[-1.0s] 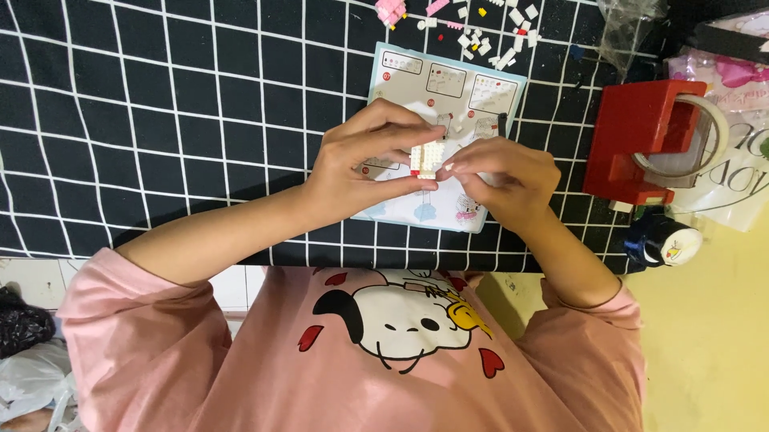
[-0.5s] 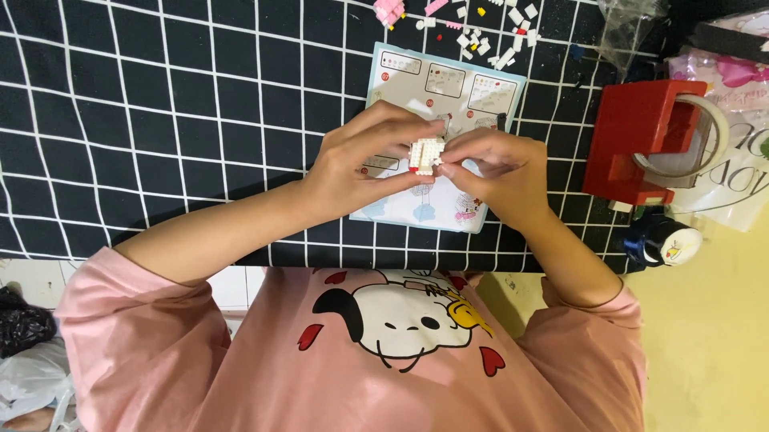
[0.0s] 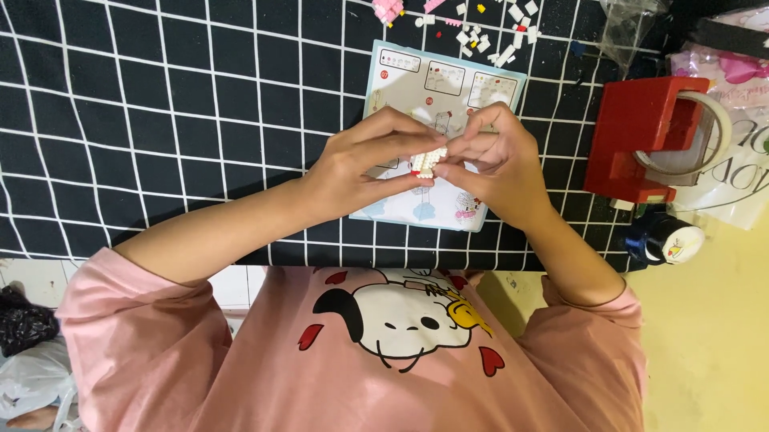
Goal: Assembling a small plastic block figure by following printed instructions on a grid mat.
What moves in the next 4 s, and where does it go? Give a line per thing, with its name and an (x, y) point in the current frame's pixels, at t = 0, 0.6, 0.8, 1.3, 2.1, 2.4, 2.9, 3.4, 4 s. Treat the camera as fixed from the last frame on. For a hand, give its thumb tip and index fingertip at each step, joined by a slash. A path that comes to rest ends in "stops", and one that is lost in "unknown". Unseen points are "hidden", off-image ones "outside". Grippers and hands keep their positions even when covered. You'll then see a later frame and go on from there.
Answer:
white and red block figure: (427, 162) (425, 162) (423, 167) (425, 164) (427, 171) (404, 131) (397, 133) (402, 132) (405, 150)
left hand: (434, 177)/(442, 142) (428, 175)/(440, 146) (427, 176)/(441, 150) (432, 185)/(437, 143) (438, 187)/(442, 155) (416, 153)/(413, 112) (404, 153)/(408, 116) (424, 182)/(414, 97) (398, 165)/(393, 131)
right hand: (436, 169)/(464, 144) (436, 164)/(469, 142) (433, 165)/(468, 140) (434, 173)/(469, 148) (435, 175)/(453, 149) (462, 133)/(468, 114) (456, 133)/(450, 120) (464, 121)/(465, 115) (424, 170)/(428, 156)

